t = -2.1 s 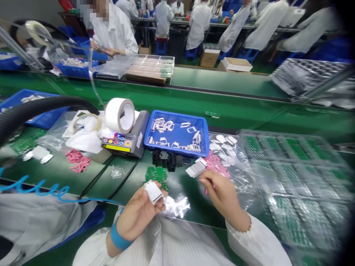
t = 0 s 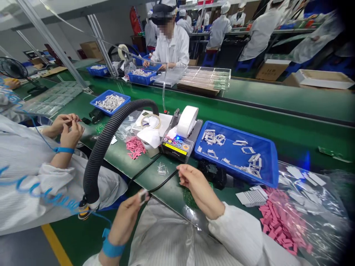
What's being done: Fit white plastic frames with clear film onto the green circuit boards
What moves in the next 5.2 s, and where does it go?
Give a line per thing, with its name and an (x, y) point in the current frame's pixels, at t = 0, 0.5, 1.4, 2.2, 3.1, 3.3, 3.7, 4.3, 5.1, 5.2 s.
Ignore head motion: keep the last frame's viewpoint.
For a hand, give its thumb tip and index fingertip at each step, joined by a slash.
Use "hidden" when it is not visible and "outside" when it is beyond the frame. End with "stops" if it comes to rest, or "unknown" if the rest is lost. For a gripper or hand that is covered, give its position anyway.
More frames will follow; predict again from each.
white plastic frame with fitted display: (144, 197) (97, 211) (136, 207) (138, 203) (132, 200) (132, 201) (133, 199) (138, 196) (145, 192) (145, 194)
left hand: (141, 197)/(143, 191) (93, 213)/(93, 200) (134, 207)/(136, 199) (137, 204)/(139, 197) (131, 201)/(132, 194) (131, 202)/(133, 195) (131, 198)/(134, 192) (137, 197)/(138, 190) (143, 194)/(145, 188) (143, 194)/(145, 187)
right hand: (177, 167)/(176, 169) (177, 154)/(181, 159) (175, 161)/(178, 165) (176, 154)/(178, 158) (170, 155)/(170, 157) (167, 156)/(166, 157) (139, 183)/(138, 187) (166, 173)/(163, 176) (186, 162)/(187, 147) (185, 164)/(184, 152)

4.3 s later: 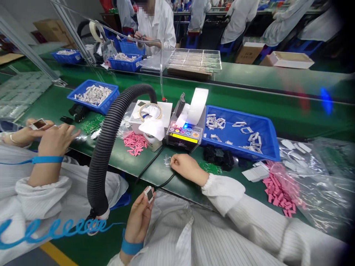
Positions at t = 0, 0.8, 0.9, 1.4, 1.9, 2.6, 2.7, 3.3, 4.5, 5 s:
white plastic frame with fitted display: (149, 194) (157, 189) (157, 191) (162, 187) (162, 190) (157, 194) (157, 195) (166, 190) (172, 188) (171, 189)
left hand: (148, 195)/(148, 188) (155, 191)/(156, 185) (155, 191)/(156, 184) (160, 186)/(161, 181) (160, 189)/(160, 183) (153, 195)/(156, 188) (154, 196)/(156, 188) (161, 190)/(164, 183) (169, 187)/(171, 180) (168, 189)/(170, 183)
right hand: (175, 166)/(174, 169) (198, 152)/(196, 136) (198, 154)/(194, 141) (186, 151)/(180, 146) (186, 151)/(188, 157) (172, 165)/(172, 166) (173, 164)/(172, 165) (192, 150)/(192, 134) (183, 150)/(184, 148) (184, 147)/(182, 152)

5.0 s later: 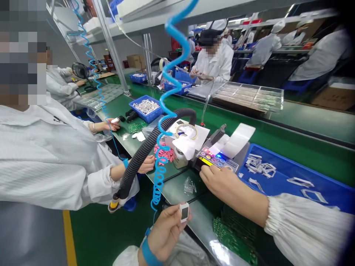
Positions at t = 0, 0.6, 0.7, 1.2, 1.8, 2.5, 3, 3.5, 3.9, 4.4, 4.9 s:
white plastic frame with fitted display: (184, 212) (189, 214) (189, 213) (175, 207) (175, 209) (172, 207) (168, 206) (169, 205) (171, 207) (191, 208) (191, 206)
piece of clear tape: hidden (219, 182) (220, 182) (219, 203) (200, 182) (203, 187) (194, 185) (192, 179) hidden hidden hidden
left hand: (181, 209)/(184, 205) (186, 211)/(188, 205) (187, 210)/(189, 205) (174, 204)/(176, 199) (172, 205)/(175, 200) (169, 204)/(173, 199) (165, 202)/(169, 198) (166, 203)/(169, 198) (169, 204)/(172, 198) (187, 205)/(191, 201) (187, 204)/(192, 200)
right hand: (210, 175)/(207, 180) (230, 192)/(226, 196) (233, 191)/(227, 195) (226, 209)/(222, 214) (212, 196)/(201, 198) (210, 197)/(202, 198) (204, 199)/(196, 199) (198, 192)/(194, 194) (191, 194)/(191, 185) (225, 188)/(225, 169) (218, 186)/(218, 189)

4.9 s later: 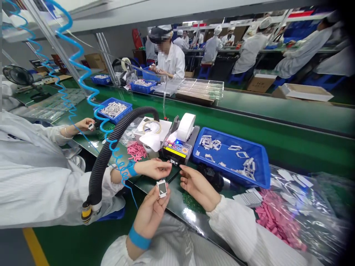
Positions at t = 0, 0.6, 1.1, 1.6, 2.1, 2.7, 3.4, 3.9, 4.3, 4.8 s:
white plastic frame with fitted display: (162, 188) (162, 191) (160, 189) (173, 184) (192, 185) (183, 179) (184, 192) (205, 202) (199, 193) (198, 192)
green circuit board: hidden hidden hidden hidden hidden hidden (203, 200) (232, 196) (231, 217) (215, 195)
left hand: (159, 188)/(162, 184) (158, 190)/(161, 185) (156, 188)/(159, 184) (169, 182)/(173, 178) (190, 182)/(192, 178) (180, 181)/(185, 177) (183, 194)/(189, 190) (206, 211)/(205, 178) (194, 186)/(202, 182) (197, 191)/(209, 210)
right hand: (180, 166)/(181, 168) (180, 164)/(181, 165) (176, 159)/(180, 164) (182, 190)/(184, 196) (202, 182)/(202, 190) (182, 198)/(181, 180) (207, 207)/(208, 203) (235, 201)/(225, 205) (230, 218)/(227, 218) (208, 187)/(200, 189)

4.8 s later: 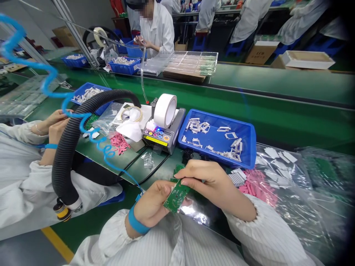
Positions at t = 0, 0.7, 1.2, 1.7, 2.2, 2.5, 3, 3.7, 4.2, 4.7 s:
white plastic frame with fitted display: (172, 185) (180, 188) hidden hidden hidden hidden hidden hidden hidden hidden
green circuit board: (177, 196) (195, 183) (269, 106) (284, 113) (314, 128) stops
empty white plastic frame: hidden hidden hidden hidden (230, 142) (185, 199) (163, 198) (74, 220) (105, 233) (167, 256)
small dark glass panel: hidden hidden hidden hidden hidden hidden (217, 172) (82, 213) (127, 216) (181, 224)
left hand: (169, 184)/(183, 201) (180, 179)/(186, 173) (172, 171)/(176, 166) (165, 182)/(166, 179) (179, 181)/(184, 178) (185, 192)/(189, 187) (159, 194)/(164, 186) (72, 213)/(76, 208) (97, 226)/(117, 220) (160, 260)/(182, 247)
right hand: (181, 180)/(174, 182) (183, 183)/(187, 175) (259, 124)/(262, 123) (250, 124)/(248, 119) (227, 151)/(222, 152) (194, 202)/(189, 196) (219, 176)/(216, 168) (73, 227)/(76, 217) (123, 223)/(118, 209) (192, 215)/(189, 221)

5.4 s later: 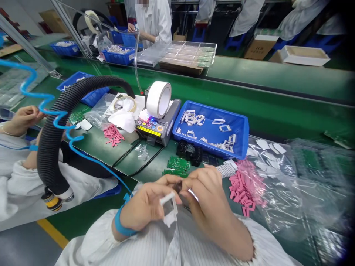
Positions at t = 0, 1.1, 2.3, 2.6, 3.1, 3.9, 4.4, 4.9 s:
empty white plastic frame: (169, 208) (170, 203) (182, 216) (181, 216) (178, 215) (177, 208) (159, 184) (164, 192)
small dark glass panel: (179, 188) (200, 201) (192, 194) (191, 194) (189, 193) (187, 190) (173, 177) (170, 187)
left hand: (164, 209)/(180, 205) (167, 199)/(179, 199) (182, 240)/(198, 212) (182, 242)/(197, 211) (179, 240)/(195, 210) (178, 224)/(188, 202) (150, 175)/(167, 175) (159, 189)/(175, 185)
right hand: (189, 188)/(187, 197) (196, 219)/(190, 192) (201, 185)/(200, 192) (201, 185)/(199, 192) (200, 186)/(196, 192) (197, 183)/(192, 188) (181, 189)/(180, 194) (176, 186)/(171, 175)

